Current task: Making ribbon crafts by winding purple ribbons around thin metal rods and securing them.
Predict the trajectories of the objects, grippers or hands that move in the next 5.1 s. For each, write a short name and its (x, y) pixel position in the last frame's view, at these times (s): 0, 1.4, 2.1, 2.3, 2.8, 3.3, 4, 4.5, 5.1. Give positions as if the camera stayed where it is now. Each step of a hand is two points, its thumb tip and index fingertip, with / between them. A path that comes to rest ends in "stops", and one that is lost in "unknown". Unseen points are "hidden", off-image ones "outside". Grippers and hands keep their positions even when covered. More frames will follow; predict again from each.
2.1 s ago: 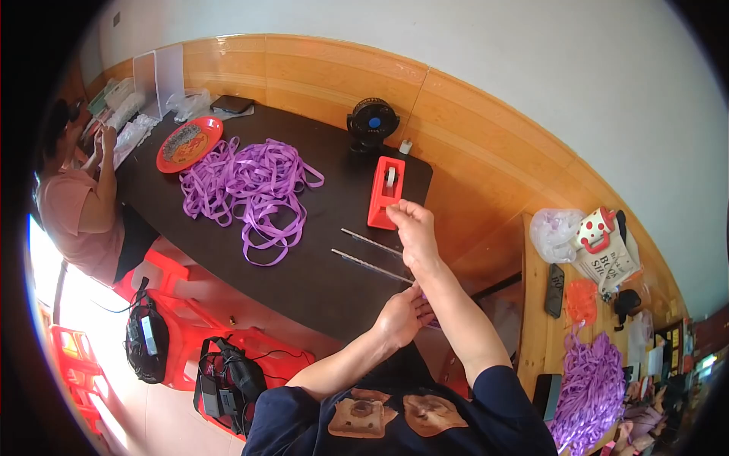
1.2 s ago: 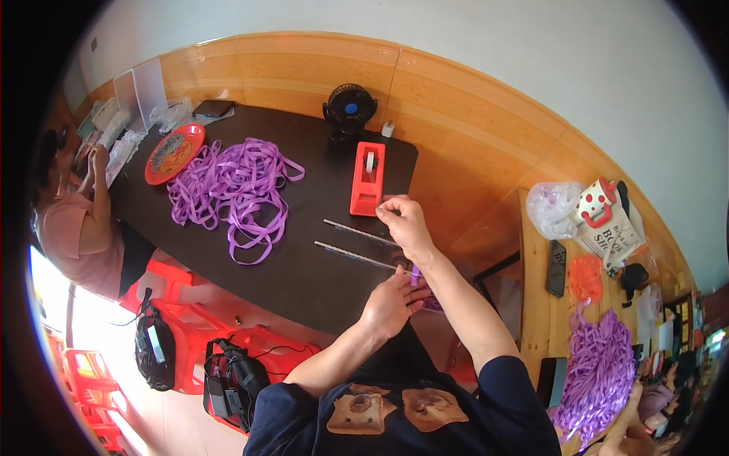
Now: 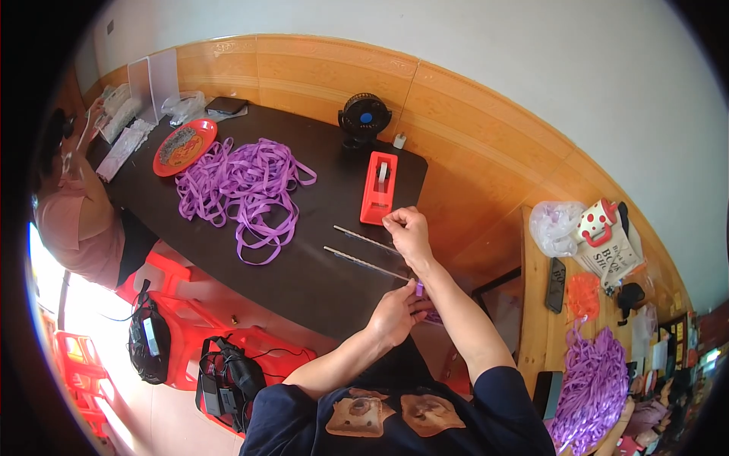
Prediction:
small wound purple ribbon bundle: (419, 290) (415, 279) stops
right hand: (384, 221)/(386, 222) (424, 276)/(425, 278) (422, 272)/(429, 283) (426, 269)/(435, 281) (434, 273)/(428, 279) (417, 278)/(412, 278) (411, 272)/(404, 264) (433, 267)/(420, 252) (445, 256)/(416, 248)

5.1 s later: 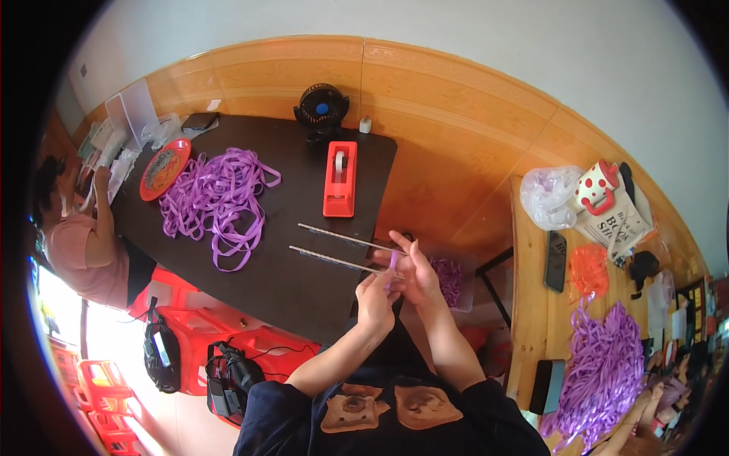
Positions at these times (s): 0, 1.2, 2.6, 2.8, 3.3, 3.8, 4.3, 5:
small wound purple ribbon bundle: (392, 266) (397, 261) (441, 269) hidden hidden hidden hidden hidden
purple ribbon loop: hidden hidden hidden hidden (287, 231) (299, 273) (336, 277) (384, 275)
tangled pile of purple ribbons: (216, 194) (216, 194) (216, 194) (215, 189) (225, 210) (247, 207) (212, 191) (211, 198)
left hand: (387, 271)/(393, 273) (393, 268)/(400, 272) (331, 295)/(335, 294) (268, 241)/(258, 230) (314, 269)/(318, 259) (260, 228)/(254, 206) (195, 165)/(191, 163) (197, 196)/(199, 187)
right hand: (421, 241)/(392, 235) (404, 259)/(416, 257) (449, 261)/(442, 245) (462, 271)/(468, 258) (346, 285)/(333, 259) (326, 289)/(314, 287) (396, 293)/(393, 293) (464, 311)/(460, 305)

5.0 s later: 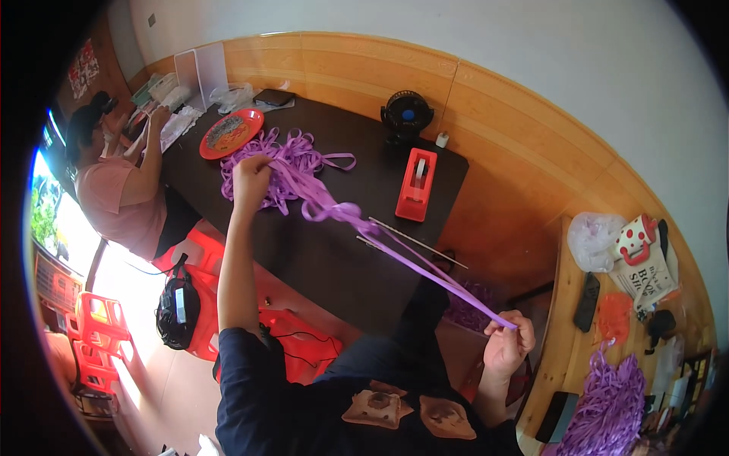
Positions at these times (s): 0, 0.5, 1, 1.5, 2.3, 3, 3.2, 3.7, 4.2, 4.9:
purple ribbon loop: (444, 282) (436, 309) (439, 308) (433, 309) (440, 316) (437, 328) (441, 330) (442, 326) (445, 329) (441, 297)
left hand: (267, 168)/(270, 160) (366, 257)/(384, 249) (331, 227)/(338, 216) (319, 227)/(323, 210) (439, 322)/(438, 313) (437, 335)/(442, 314) (438, 338)/(438, 335) (437, 334)/(440, 333) (449, 335)/(459, 329) (446, 300)/(466, 256)
right hand: (510, 327)/(507, 322) (493, 327)/(489, 324) (503, 332)/(501, 330) (498, 333)/(497, 333) (443, 318)/(444, 300) (448, 332)/(446, 323) (451, 332)/(447, 325) (450, 330)/(449, 320) (459, 311)/(457, 302) (423, 339)/(419, 334)

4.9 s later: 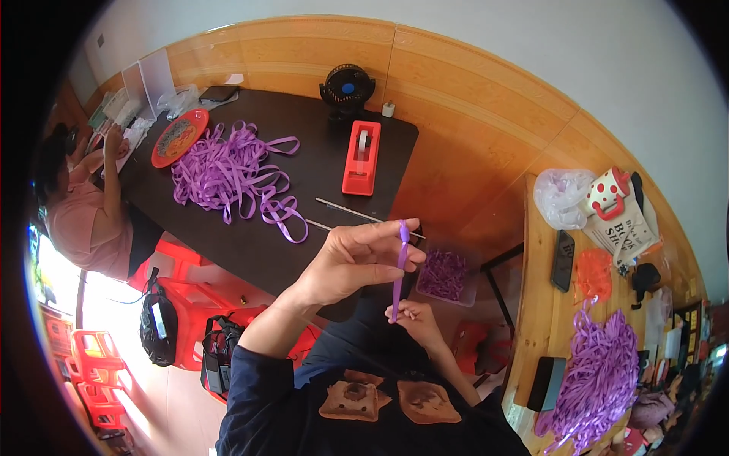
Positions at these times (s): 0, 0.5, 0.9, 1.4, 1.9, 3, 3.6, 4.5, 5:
purple ribbon loop: (400, 271) (398, 277) (420, 288) (422, 294) (411, 245) (391, 292) (388, 294) (389, 295) (392, 288)
left hand: (396, 275)/(412, 225) (394, 254)/(408, 232) (414, 300)/(427, 296) (421, 305)/(429, 301) (407, 260)/(413, 255) (383, 335)/(389, 336) (374, 336)/(375, 334) (381, 317)/(384, 313) (382, 319)/(388, 319)
right hand: (393, 316)/(388, 312) (398, 319)/(395, 320) (428, 294)/(441, 271) (442, 270)/(440, 264) (423, 223)/(420, 219) (378, 330)/(378, 329) (365, 360)/(362, 354) (364, 360)/(361, 359) (409, 288)/(406, 279)

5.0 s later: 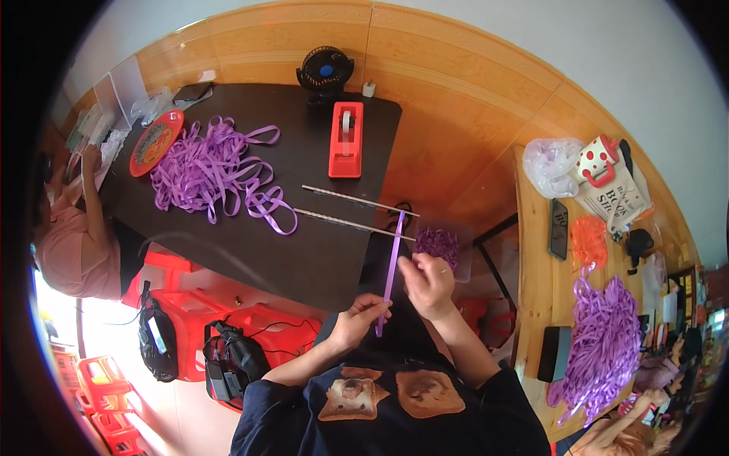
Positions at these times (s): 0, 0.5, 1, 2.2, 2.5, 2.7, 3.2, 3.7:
purple ribbon loop: (391, 271) (390, 263) (387, 270) (387, 269) (391, 260) (393, 262) (399, 207) (399, 217)
left hand: (383, 305)/(389, 305) (366, 352)/(373, 329) (408, 215)/(411, 210) (406, 218)/(410, 212) (406, 217)/(410, 211) (407, 211)/(411, 203) (392, 338)/(401, 337) (401, 244)/(397, 225)
right hand: (409, 270)/(405, 261) (387, 288)/(386, 281) (386, 290)/(385, 280) (385, 293)/(384, 283) (388, 290)/(387, 280) (395, 272)/(393, 262) (407, 181)/(403, 185) (402, 216)/(396, 216)

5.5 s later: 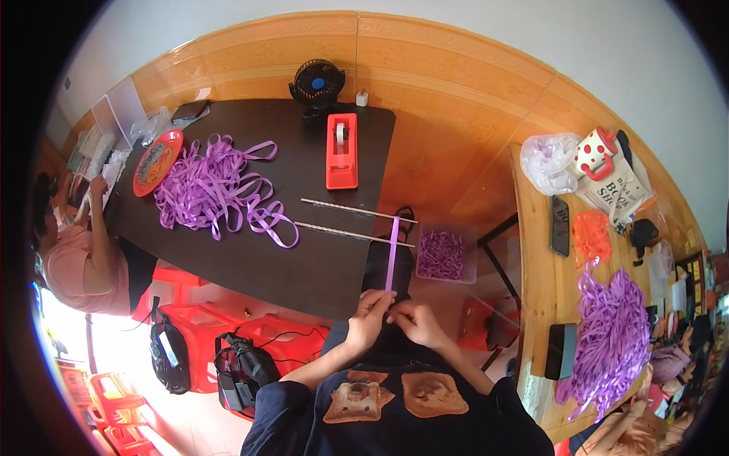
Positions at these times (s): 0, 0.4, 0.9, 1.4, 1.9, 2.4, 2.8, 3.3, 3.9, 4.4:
purple ribbon loop: (392, 256) (394, 252) (392, 257) (400, 220) (398, 220) (396, 235) stops
left hand: (388, 296)/(394, 295) (387, 305)/(395, 306) (386, 310)/(390, 300) (395, 250)/(396, 240) (398, 235)/(386, 218) (394, 245)/(398, 239) (390, 249)/(395, 247) (393, 252)/(397, 251) stops
right hand: (394, 320)/(393, 315) (394, 287)/(389, 276) (389, 273)/(387, 262) (398, 201)/(399, 205) (394, 207)/(393, 210) (398, 250)/(393, 255) (404, 264)/(400, 267) (404, 258)/(398, 253) (405, 265)/(398, 251) (397, 251)/(395, 244)

